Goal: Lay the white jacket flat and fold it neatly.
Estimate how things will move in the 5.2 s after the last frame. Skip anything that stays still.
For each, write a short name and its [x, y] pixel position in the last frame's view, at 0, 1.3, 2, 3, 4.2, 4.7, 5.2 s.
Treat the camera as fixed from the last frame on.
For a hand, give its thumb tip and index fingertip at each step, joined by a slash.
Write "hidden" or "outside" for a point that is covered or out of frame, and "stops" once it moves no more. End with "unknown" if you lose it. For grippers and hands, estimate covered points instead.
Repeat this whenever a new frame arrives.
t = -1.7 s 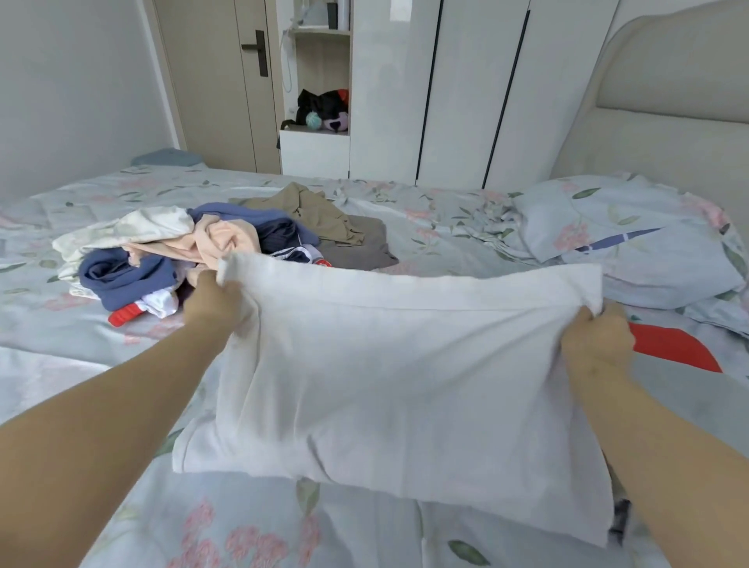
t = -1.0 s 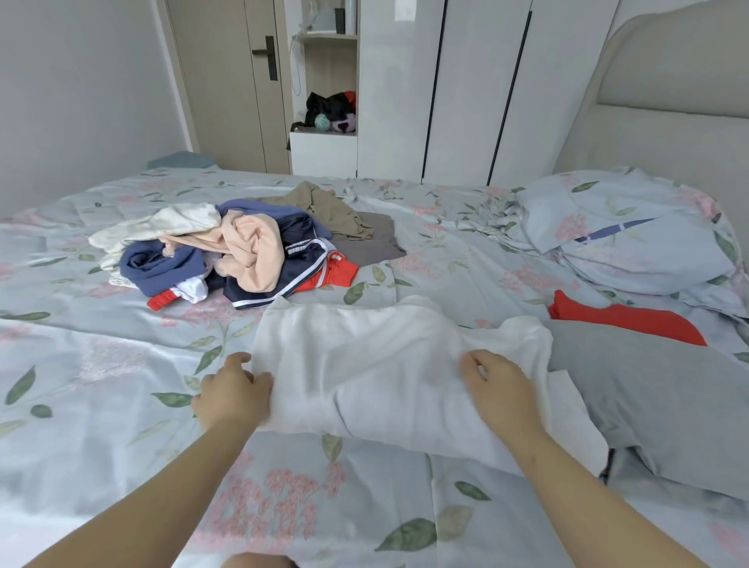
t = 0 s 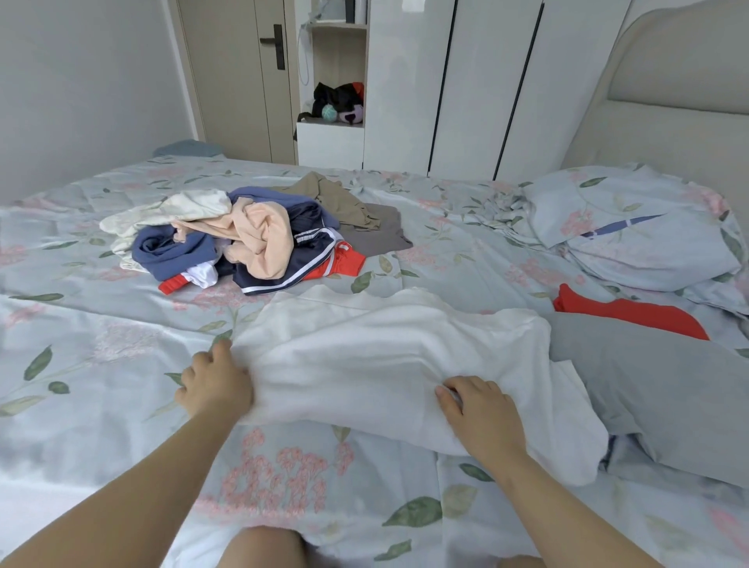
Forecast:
white jacket: [404, 369] [400, 368] [397, 371] [422, 377] [415, 351] [417, 377] [467, 421]
left hand: [239, 364]/[229, 346] [404, 383]/[410, 368] [372, 360]/[383, 349] [431, 336]/[401, 304] [373, 250]/[370, 160] [367, 266]/[348, 231] [404, 189]/[397, 172]
right hand: [438, 382]/[444, 389] [502, 413]/[502, 402] [417, 387]/[425, 414] [424, 393]/[425, 412] [506, 304]/[576, 236] [529, 319]/[560, 277] [619, 233]/[616, 231]

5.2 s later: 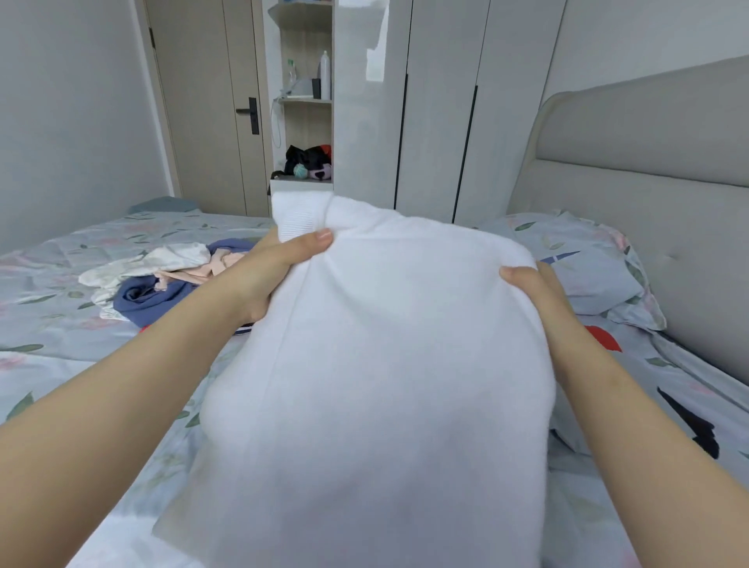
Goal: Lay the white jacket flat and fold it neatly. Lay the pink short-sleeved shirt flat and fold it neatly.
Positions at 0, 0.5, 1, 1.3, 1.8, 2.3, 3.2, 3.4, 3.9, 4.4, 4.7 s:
white jacket: [386, 392] [384, 462] [381, 453] [389, 427] [381, 433] [516, 340] [548, 427] [551, 425] [539, 368] stops
pink short-sleeved shirt: [208, 267] [208, 267] [208, 267] [208, 267] [208, 267] [208, 267] [208, 267] [208, 267] [208, 267] [208, 267] [230, 286]
left hand: [341, 241]/[342, 229] [363, 386]/[316, 382] [340, 337]/[323, 349] [337, 346]/[326, 341] [364, 359]/[346, 380] [489, 279]/[467, 293] [553, 344]/[545, 326] [544, 346]/[536, 328] [355, 353]/[351, 339] [257, 316]/[253, 296] [254, 322]/[255, 317]
right hand: [492, 265]/[498, 265] [426, 392]/[440, 395] [428, 357]/[435, 363] [451, 344]/[451, 344] [417, 363]/[440, 366] [593, 283]/[610, 279] [579, 340]/[590, 327] [584, 345]/[596, 331] [378, 345]/[378, 332] [328, 341]/[332, 329] [330, 349]/[332, 340]

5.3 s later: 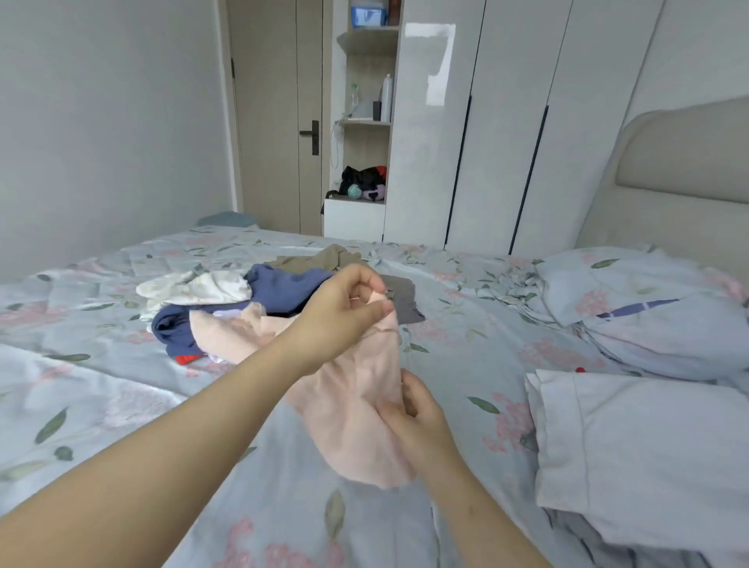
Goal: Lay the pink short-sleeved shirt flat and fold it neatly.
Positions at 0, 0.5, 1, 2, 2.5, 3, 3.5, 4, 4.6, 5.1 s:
pink short-sleeved shirt: [345, 392] [488, 499] [484, 488] [493, 392] [489, 350] [506, 313] [491, 259] [538, 149] [457, 308] [440, 434]
left hand: [385, 304]/[383, 295] [435, 273]/[452, 271] [441, 299]/[445, 303] [516, 191]/[512, 198] [468, 120]/[466, 121] [477, 127]/[475, 129] [460, 67]/[453, 74] outside [389, 163]/[404, 151] [412, 360]/[405, 327]
right hand: [373, 401]/[372, 379] [554, 383]/[565, 400] [602, 364]/[596, 381] [538, 160]/[530, 176] [528, 179]/[506, 187] [517, 138]/[545, 141] [669, 143]/[648, 157] outside [620, 139]/[618, 127] [445, 376]/[456, 337]

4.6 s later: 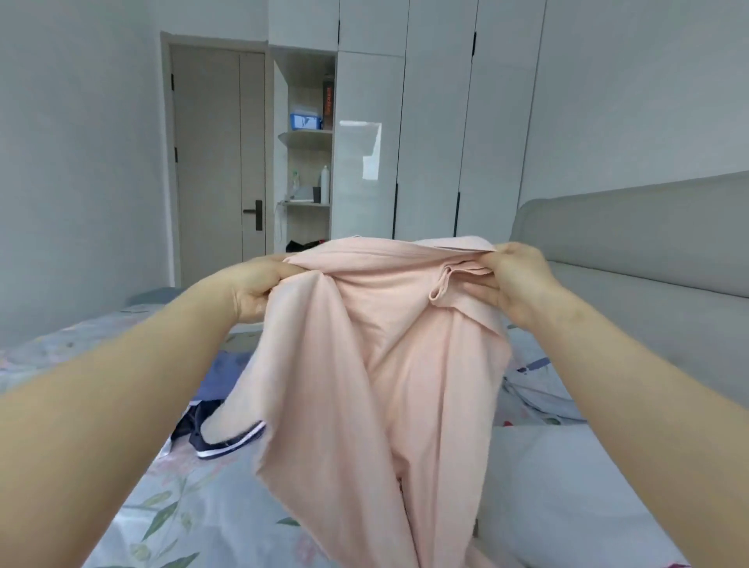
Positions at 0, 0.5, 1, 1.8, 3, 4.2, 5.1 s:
pink short-sleeved shirt: [380, 392] [383, 512] [388, 524] [386, 567] [370, 553] outside outside
left hand: [321, 280]/[332, 267] [354, 438]/[347, 406] outside/[372, 554] [331, 526]/[322, 512] outside [306, 519]/[308, 536] [273, 481]/[273, 478]
right hand: [477, 263]/[473, 256] [384, 450]/[392, 410] outside [475, 549]/[495, 553] outside [384, 554]/[368, 553] outside

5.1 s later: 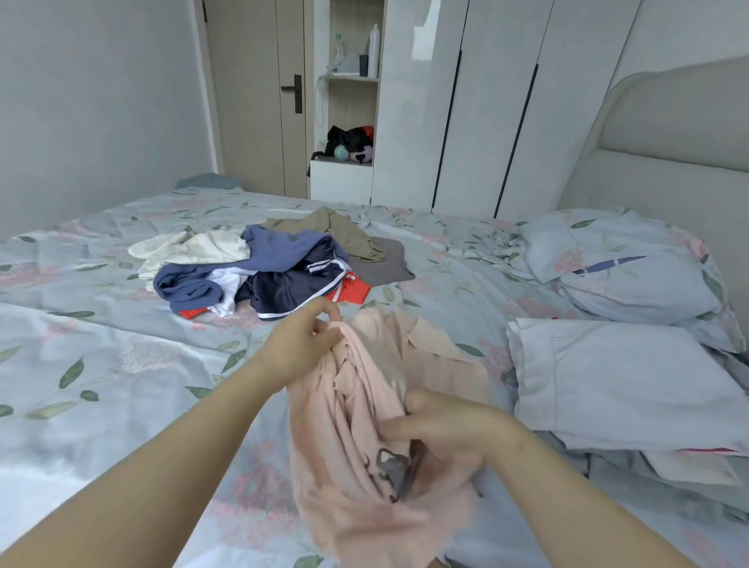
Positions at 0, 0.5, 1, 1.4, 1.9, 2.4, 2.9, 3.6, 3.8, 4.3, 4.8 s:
pink short-sleeved shirt: [374, 433] [380, 437] [379, 435] [372, 433] [396, 377] [455, 229] [473, 151] outside [632, 35] [442, 315] [407, 350]
left hand: [337, 330]/[337, 326] [370, 343]/[382, 293] [320, 331]/[315, 331] [369, 357]/[379, 327] [290, 284]/[274, 277] [284, 15]/[290, 27] outside unknown
right hand: [374, 433]/[365, 434] [397, 359]/[398, 341] [444, 424]/[458, 405] [418, 425]/[395, 397] [516, 265]/[533, 265] [674, 76]/[695, 62] unknown

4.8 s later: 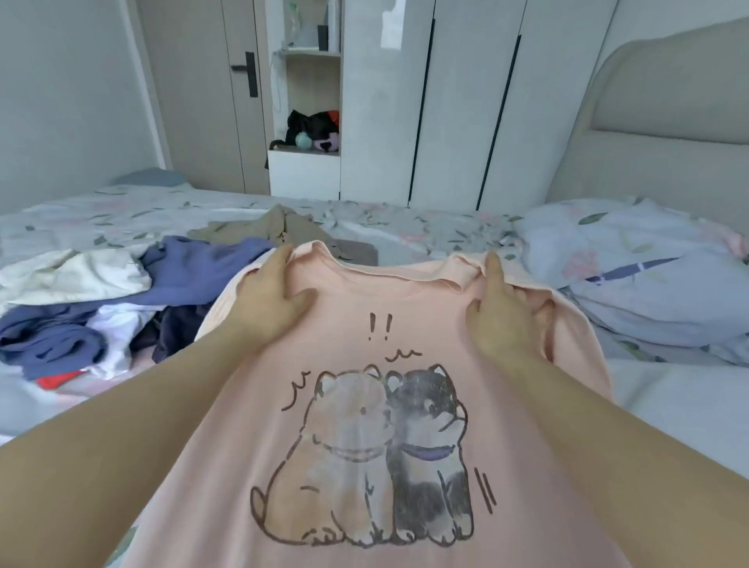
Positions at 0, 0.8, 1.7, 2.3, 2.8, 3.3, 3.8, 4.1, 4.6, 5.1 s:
pink short-sleeved shirt: [380, 433] [370, 436] [362, 474] [351, 471] [361, 470] [365, 470] [377, 454] [369, 443] [371, 437] [367, 430]
left hand: [311, 287]/[297, 245] [327, 339]/[319, 325] [263, 421]/[281, 398] [154, 327]/[153, 330] [148, 381]/[135, 382] [296, 385]/[289, 376] [276, 359]/[259, 364] [232, 335]/[226, 333] [261, 336]/[253, 321] [265, 326]/[287, 320]
right hand: [482, 302]/[493, 249] [422, 338]/[425, 338] [347, 429]/[367, 396] [344, 430]/[365, 396] [344, 430]/[365, 395] [347, 423]/[362, 396] [324, 378]/[347, 375] [332, 370]/[334, 375] [293, 376]/[307, 376] [301, 359]/[309, 368]

